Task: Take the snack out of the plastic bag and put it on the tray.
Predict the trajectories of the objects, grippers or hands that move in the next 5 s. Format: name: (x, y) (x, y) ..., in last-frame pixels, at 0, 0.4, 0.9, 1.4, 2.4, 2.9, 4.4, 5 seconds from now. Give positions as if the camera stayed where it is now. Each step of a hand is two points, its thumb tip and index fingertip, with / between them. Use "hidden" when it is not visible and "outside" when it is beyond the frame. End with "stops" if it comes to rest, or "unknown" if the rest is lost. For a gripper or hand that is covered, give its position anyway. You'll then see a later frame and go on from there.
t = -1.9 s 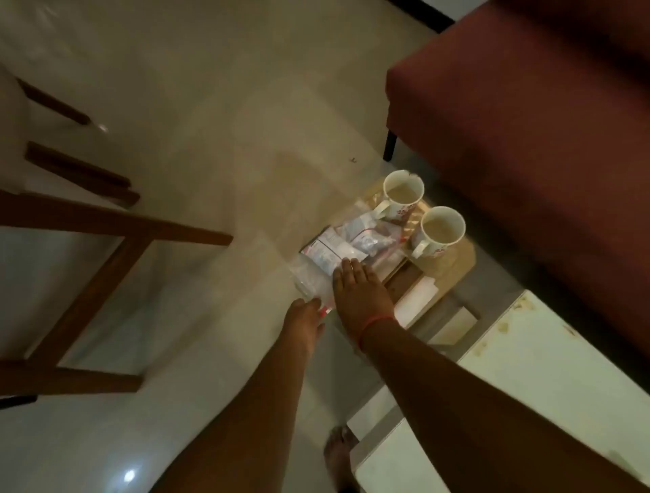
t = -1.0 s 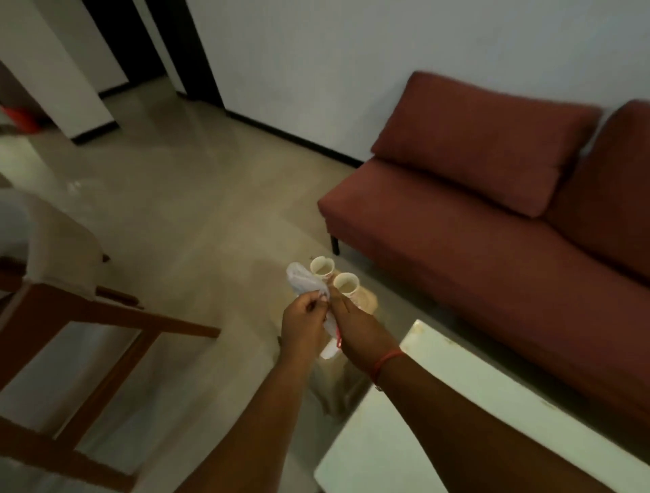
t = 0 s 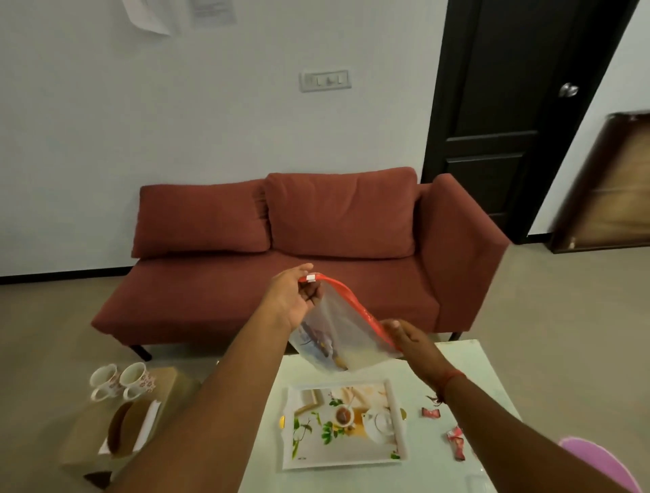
clear plastic bag with red zipper: (343, 330) (307, 317) (296, 308) (283, 301) (267, 267) (279, 280) (314, 313) (306, 293)
left hand: (307, 278)/(314, 269) (252, 274)/(257, 266) (235, 263)/(240, 263) (261, 240)/(271, 255) (214, 198)/(221, 224) (241, 197)/(249, 219) (296, 253)/(303, 253) (262, 248)/(266, 252)
right hand: (388, 323)/(376, 330) (370, 311)/(365, 313) (361, 257)/(357, 265) (311, 240)/(307, 229) (340, 260)/(340, 261) (302, 244)/(303, 249) (297, 259)/(298, 263) (330, 263)/(335, 252)

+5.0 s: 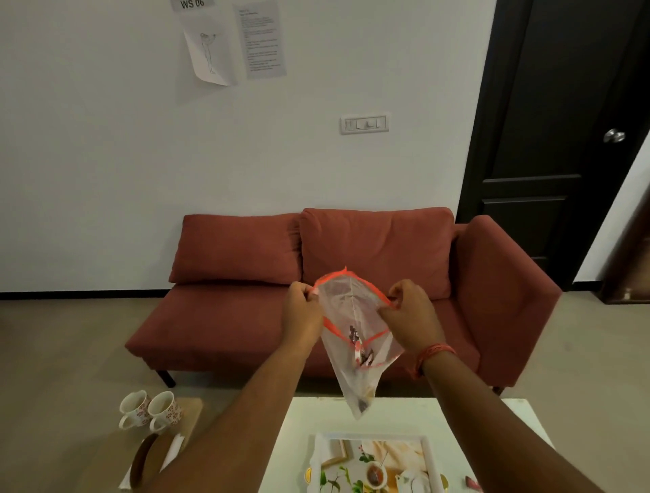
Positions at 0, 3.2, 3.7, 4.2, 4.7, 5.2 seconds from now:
clear plastic bag with red zipper: (355, 341) (355, 355) (305, 353) (337, 347) (365, 344) (350, 346)
yellow and red snack packet: hidden hidden (350, 335) (367, 322) (355, 317) (344, 312)
dark salted peanuts packet: hidden hidden (382, 375) (393, 360) (375, 355) hidden
left hand: (312, 290)/(316, 295) (285, 310)/(295, 323) (231, 321)/(239, 328) (274, 322)/(262, 321) (354, 295)/(354, 300) (321, 284)/(326, 294)

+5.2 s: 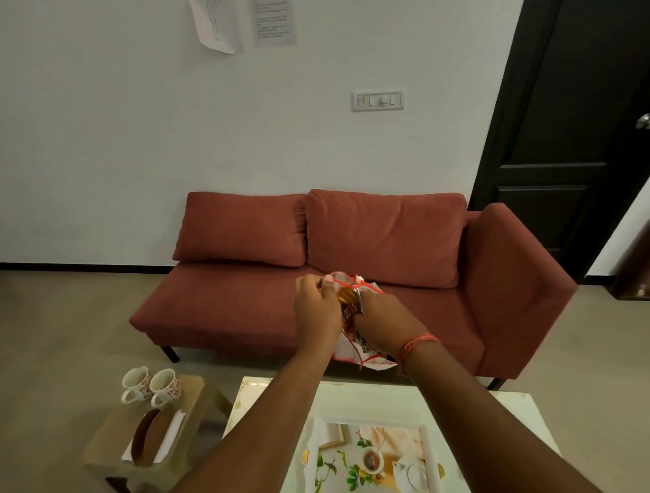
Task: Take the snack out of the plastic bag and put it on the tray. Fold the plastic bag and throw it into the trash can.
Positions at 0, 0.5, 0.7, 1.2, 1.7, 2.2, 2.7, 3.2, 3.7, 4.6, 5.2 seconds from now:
clear plastic bag with red zipper: (353, 341) (359, 365) (348, 362) (349, 389) (344, 394) (357, 446) (334, 427) (343, 438) (360, 440) (416, 476) (423, 440)
yellow and red snack packet: (348, 303) (341, 314) (345, 309) (362, 286) (364, 311) (365, 366) (371, 429) (378, 452) (417, 480) outside outside
dark salted peanuts packet: hidden hidden hidden (365, 331) (371, 345) (385, 409) (422, 447) (408, 438) (421, 454) stops
left hand: (325, 273)/(329, 283) (322, 274)/(325, 287) (308, 276)/(315, 287) (318, 295)/(325, 291) (339, 312)/(343, 329) (347, 374)/(345, 380) (355, 432)/(358, 437) (367, 456)/(369, 462) (377, 456)/(382, 467) (410, 426)/(431, 422) (319, 358)/(330, 351)
right hand: (356, 313)/(350, 305) (350, 321)/(345, 325) (358, 315)/(348, 308) (376, 295)/(369, 280) (377, 306)/(365, 315) (390, 398)/(400, 395) (428, 437)/(439, 433) (411, 420)/(412, 422) (419, 479)/(427, 470) (424, 427)/(408, 391) (446, 334)/(448, 339)

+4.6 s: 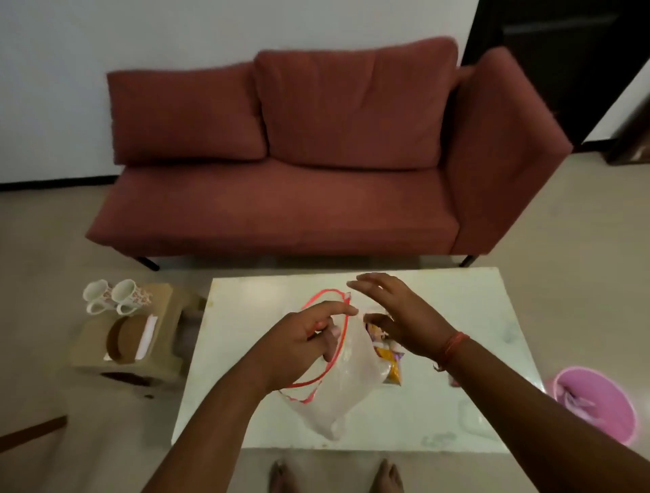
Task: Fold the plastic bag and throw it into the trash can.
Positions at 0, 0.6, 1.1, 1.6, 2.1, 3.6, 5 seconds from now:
clear plastic bag with red zipper: (338, 371) (340, 344) (302, 282) (276, 272) (278, 261) (306, 230) (359, 253)
left hand: (338, 321)/(359, 316) (175, 262)/(232, 249) (254, 244)/(254, 235) (217, 236)/(211, 191) (192, 195)/(181, 202) (269, 208)/(272, 175) (357, 239)/(372, 244)
right hand: (365, 316)/(349, 282) (380, 213)/(379, 218) (339, 260)/(367, 235) (363, 244)/(353, 192) (384, 180)/(391, 195) (344, 207)/(327, 185) (374, 249)/(385, 248)

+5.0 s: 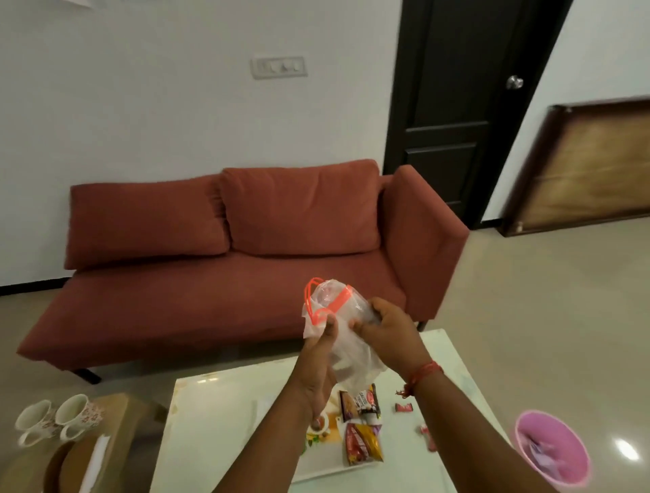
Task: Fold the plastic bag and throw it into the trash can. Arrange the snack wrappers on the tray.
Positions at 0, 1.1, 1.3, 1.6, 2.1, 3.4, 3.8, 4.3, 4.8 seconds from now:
clear plastic bag with red zipper: (340, 327) (569, 432) (556, 445) (537, 438) (541, 450) stops
yellow and red snack packet: (363, 443) (363, 443) (363, 443) (363, 443) (363, 443) (363, 443) (362, 440) (359, 437) (350, 428)
left hand: (338, 317)/(346, 320) (574, 425)/(548, 420) (564, 440)/(549, 434) (542, 434)/(529, 426) (446, 398)/(436, 386) (358, 414)/(352, 397) (348, 439)/(349, 443) (352, 427)/(355, 421) (332, 424)/(337, 425)
right hand: (350, 323)/(357, 322) (583, 458)/(581, 450) (565, 460)/(569, 455) (533, 441)/(536, 422) (472, 403)/(477, 390) (371, 399)/(371, 384) (372, 431)/(376, 426) (363, 428)/(365, 407) (360, 428)/(364, 426)

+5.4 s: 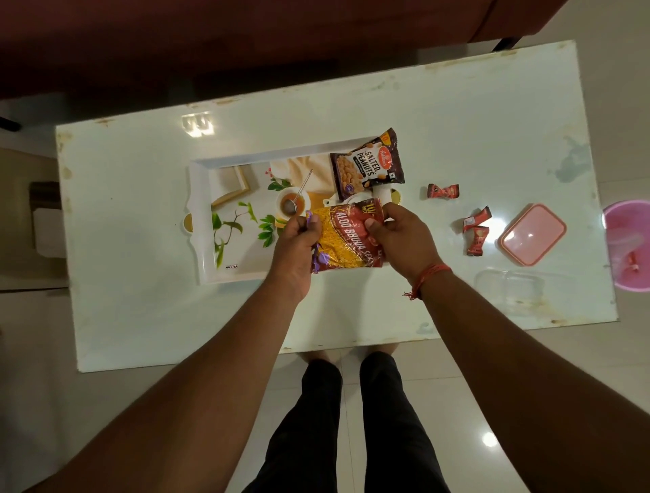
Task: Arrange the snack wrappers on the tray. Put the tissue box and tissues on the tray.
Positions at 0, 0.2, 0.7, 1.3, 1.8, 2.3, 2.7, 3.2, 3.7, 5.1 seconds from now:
yellow and red snack packet: (346, 236) (348, 231) (357, 225) (377, 220) (368, 221) (379, 225) stops
brown wooden tissue holder: hidden hidden hidden hidden hidden outside outside outside outside (209, 210)
left hand: (320, 218)/(326, 215) (321, 206)/(322, 206) (318, 204)/(318, 206) (362, 231)/(356, 218) (346, 236)/(333, 226) (231, 245)/(212, 220) (1, 265)/outside outside outside (112, 216)/(132, 216)
right hand: (369, 217)/(371, 226) (373, 211)/(379, 224) (389, 206)/(394, 214) (401, 209)/(407, 210) (383, 225)/(399, 206) (247, 243)/(268, 204) (48, 271)/(74, 226) outside outside (201, 211)/(201, 171)

